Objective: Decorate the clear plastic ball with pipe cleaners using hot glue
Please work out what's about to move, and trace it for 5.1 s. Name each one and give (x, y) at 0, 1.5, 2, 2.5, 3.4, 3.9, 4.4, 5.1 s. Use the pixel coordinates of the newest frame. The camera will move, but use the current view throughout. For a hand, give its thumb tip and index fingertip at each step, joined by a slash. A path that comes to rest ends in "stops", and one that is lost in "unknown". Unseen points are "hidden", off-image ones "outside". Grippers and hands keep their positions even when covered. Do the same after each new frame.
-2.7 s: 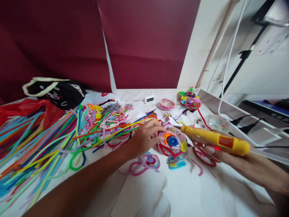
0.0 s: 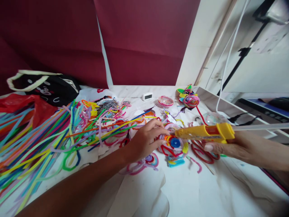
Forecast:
yellow hot glue gun: hidden (212, 137) (211, 165) (210, 196) (197, 194) stops

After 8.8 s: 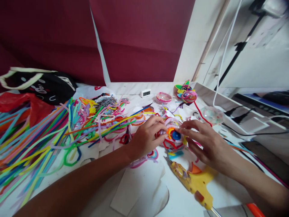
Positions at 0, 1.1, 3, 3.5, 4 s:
yellow hot glue gun: (195, 182) (195, 182) (203, 177) (208, 178) (214, 179)
left hand: (165, 134)/(168, 133) (166, 131)/(167, 135) (167, 131)/(170, 134) (169, 134)/(171, 131) (168, 141)/(174, 130)
right hand: (190, 139)/(177, 132) (191, 138)/(177, 131) (218, 192)/(202, 161) unknown

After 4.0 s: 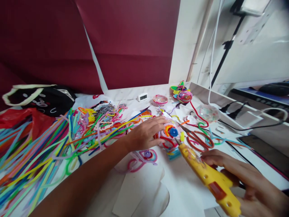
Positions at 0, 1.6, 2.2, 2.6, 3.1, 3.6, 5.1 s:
yellow hot glue gun: (210, 177) (210, 176) (200, 173) (195, 172) (188, 166) (185, 163) (181, 166)
pipe-cleaner-decorated ball with blue eyes and yellow nose: (169, 134) (168, 132) (166, 132) stops
left hand: (164, 142)/(168, 131) (166, 144)/(171, 121) (162, 134)/(166, 123) (160, 131)/(166, 122) stops
right hand: (219, 190)/(207, 163) (215, 193)/(206, 162) (209, 191)/(199, 160) (203, 189)/(193, 159) (196, 182)/(186, 157) stops

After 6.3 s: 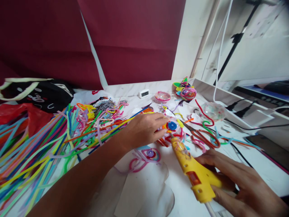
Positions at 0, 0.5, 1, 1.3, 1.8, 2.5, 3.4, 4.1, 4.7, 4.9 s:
yellow hot glue gun: (192, 168) (195, 168) (197, 166) (197, 165) (203, 168) (196, 178) stops
left hand: (166, 129)/(171, 122) (165, 128)/(172, 121) (165, 128)/(171, 121) (165, 128)/(171, 121) (165, 128)/(171, 122) (166, 129)/(171, 122) (165, 129)/(172, 121) (166, 128)/(173, 120) (165, 128)/(173, 114) (165, 128)/(172, 114)
right hand: (210, 186)/(199, 163) (211, 186)/(200, 162) (211, 181)/(202, 160) (213, 180)/(203, 159) (217, 178)/(207, 156) (212, 179)/(191, 167) (181, 159)/(173, 146) (182, 153)/(173, 145) (215, 169)/(195, 160) (213, 150)/(201, 148)

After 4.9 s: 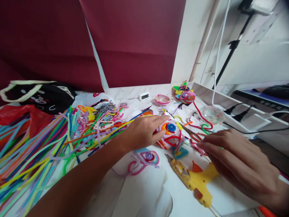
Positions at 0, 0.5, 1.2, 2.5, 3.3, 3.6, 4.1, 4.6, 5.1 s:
pipe-cleaner-decorated ball with blue eyes and yellow nose: (168, 133) (168, 133) (168, 133) (163, 133) (161, 133) (161, 132) (161, 133) (165, 139) (164, 137)
left hand: (164, 131)/(170, 117) (167, 136)/(170, 119) (167, 139)/(170, 120) (155, 146)/(159, 115) (154, 147)/(155, 115) (150, 143)/(156, 114) (149, 145)/(153, 115) (155, 150)/(159, 117) (144, 134)/(155, 115)
right hand: (210, 153)/(198, 151) (182, 138)/(171, 129) (184, 139)/(172, 130) (181, 137)/(175, 124) (179, 137)/(173, 123) (179, 137)/(172, 122) (180, 138)/(172, 124) (181, 138)/(175, 126) (179, 132)/(174, 124)

